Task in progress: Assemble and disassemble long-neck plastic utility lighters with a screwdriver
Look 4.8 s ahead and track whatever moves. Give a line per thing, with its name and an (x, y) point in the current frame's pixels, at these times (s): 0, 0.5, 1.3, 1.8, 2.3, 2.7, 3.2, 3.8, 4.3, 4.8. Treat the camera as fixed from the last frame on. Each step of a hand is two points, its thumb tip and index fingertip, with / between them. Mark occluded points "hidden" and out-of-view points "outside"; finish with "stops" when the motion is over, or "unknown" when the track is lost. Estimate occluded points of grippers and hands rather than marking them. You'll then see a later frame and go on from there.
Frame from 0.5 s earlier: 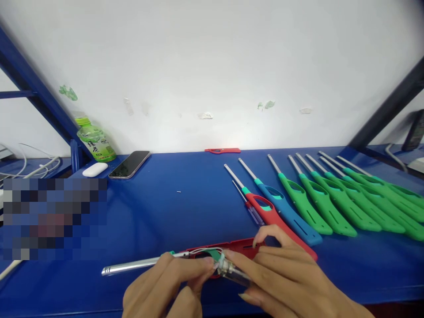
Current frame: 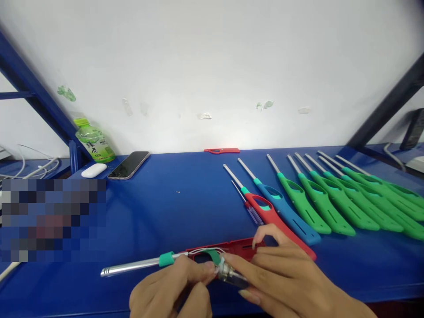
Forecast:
open red lighter casing: (232, 248) (229, 255) (226, 261) (223, 262) (224, 260) (224, 260) (229, 256) stops
clear lighter fuel tank: (233, 276) (249, 247) (242, 259) (234, 270) (234, 264) (235, 260) (230, 255) (227, 248) (226, 241) (228, 238)
metal lighter neck with green collar: (137, 266) (115, 269) (132, 266) (132, 267) (131, 269) (133, 269) (135, 268) (134, 272) stops
right hand: (250, 291)/(224, 259) (250, 251)/(241, 249) (239, 245)/(227, 254) (228, 240)/(234, 252) (230, 233)/(223, 239) (231, 233)/(224, 238) (230, 227)/(220, 233) (226, 223)/(217, 232) (228, 227)/(214, 230) (232, 225)/(215, 229)

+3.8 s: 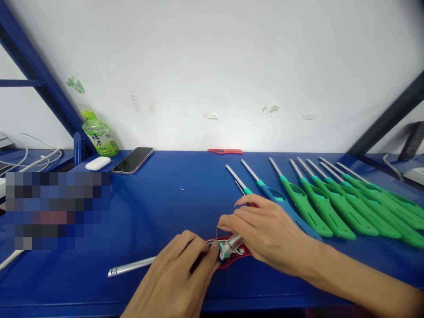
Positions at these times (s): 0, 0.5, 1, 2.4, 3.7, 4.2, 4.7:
open red lighter casing: (235, 253) (234, 251) (234, 252) (236, 256) (238, 257) (238, 256) (241, 261)
clear lighter fuel tank: (232, 245) (230, 238) (232, 235) (232, 230) (236, 250) (232, 243) (232, 236)
left hand: (205, 264)/(222, 254) (203, 264)/(223, 251) (203, 264)/(223, 249) (205, 269)/(224, 253) (202, 265)/(222, 255) (202, 264)/(219, 267) (208, 267)/(226, 258)
right hand: (232, 221)/(222, 229) (232, 225)/(219, 227) (236, 223)/(220, 226) (222, 227)/(225, 230) (232, 228)/(223, 236) (231, 225)/(220, 234) (226, 221)/(216, 223)

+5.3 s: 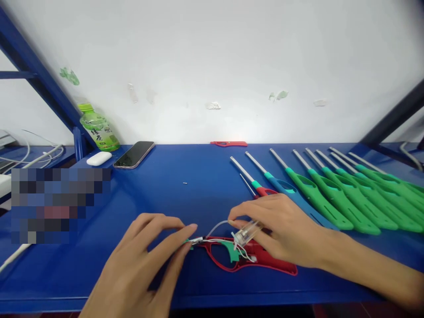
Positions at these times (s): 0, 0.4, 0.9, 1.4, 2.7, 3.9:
clear lighter fuel tank: (246, 234) (241, 238) stops
metal lighter neck with green collar: (189, 243) (161, 246) (164, 245) (122, 255) (120, 267) (118, 273)
left hand: (186, 242)/(201, 233) (185, 244)/(201, 240) (185, 245)/(207, 238) (188, 247)/(198, 241) (195, 248)/(208, 239) (191, 252)/(203, 245)

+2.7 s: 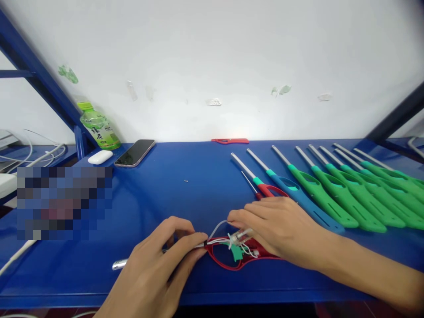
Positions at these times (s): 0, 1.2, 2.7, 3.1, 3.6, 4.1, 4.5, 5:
metal lighter neck with green collar: (121, 264) (120, 270) (125, 256) (128, 258) (125, 252) (138, 241) (132, 249) (132, 248)
left hand: (196, 245)/(209, 236) (193, 250)/(204, 242) (172, 252)/(212, 243) (189, 255)/(213, 244) (193, 249)/(208, 239) (187, 253)/(209, 241) (191, 250)/(211, 246) (192, 245)/(211, 247)

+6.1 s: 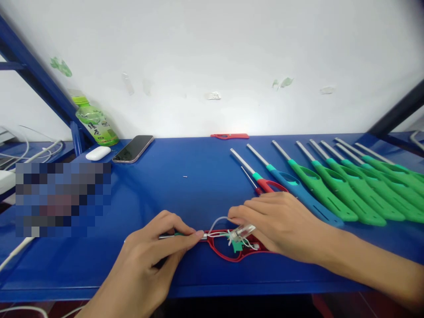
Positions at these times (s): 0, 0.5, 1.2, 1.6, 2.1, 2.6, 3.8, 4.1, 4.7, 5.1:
clear lighter fuel tank: (243, 231) (243, 231) (243, 231) (243, 230) (243, 230) (245, 225) (248, 228) (255, 204) (258, 209) (258, 211)
metal lighter neck with green collar: (166, 237) (166, 233) (168, 230) (166, 230) (166, 230) (164, 231) (150, 238) stops
left hand: (187, 236)/(210, 241) (187, 233)/(202, 246) (183, 228)/(206, 241) (186, 234)/(212, 240) (184, 232)/(213, 237) (181, 233)/(212, 234) (223, 217)/(237, 215) (216, 216)/(233, 216) (221, 219)/(234, 223) (221, 220)/(234, 225)
right hand: (240, 216)/(232, 218) (242, 217)/(232, 219) (244, 216)/(234, 220) (245, 215)/(234, 221) (244, 216)/(234, 222) (244, 211)/(234, 216) (244, 216)/(234, 221) (247, 222)/(241, 205) (254, 213)/(250, 214) (254, 216)/(249, 216)

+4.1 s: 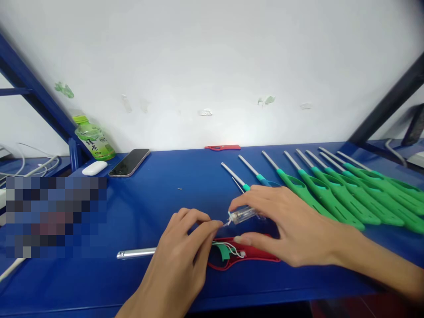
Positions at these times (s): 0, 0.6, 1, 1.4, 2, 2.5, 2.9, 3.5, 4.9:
clear lighter fuel tank: (243, 215) (247, 220) (247, 221) (246, 226) (246, 228) (247, 228) (246, 229) (244, 233) (241, 233)
left hand: (208, 228)/(224, 227) (212, 231)/(224, 234) (212, 232)/(224, 236) (214, 232)/(226, 236) (215, 232)/(228, 234) (214, 233)/(228, 235) (214, 233)/(228, 233) (216, 237)/(229, 241) (214, 233)/(226, 239)
right hand: (236, 233)/(231, 216) (242, 223)/(240, 225) (242, 226)/(239, 227) (242, 232)/(240, 233) (243, 233)/(240, 233) (244, 233)/(241, 232) (243, 235)/(239, 233) (242, 237)/(235, 236) (241, 234)/(232, 228)

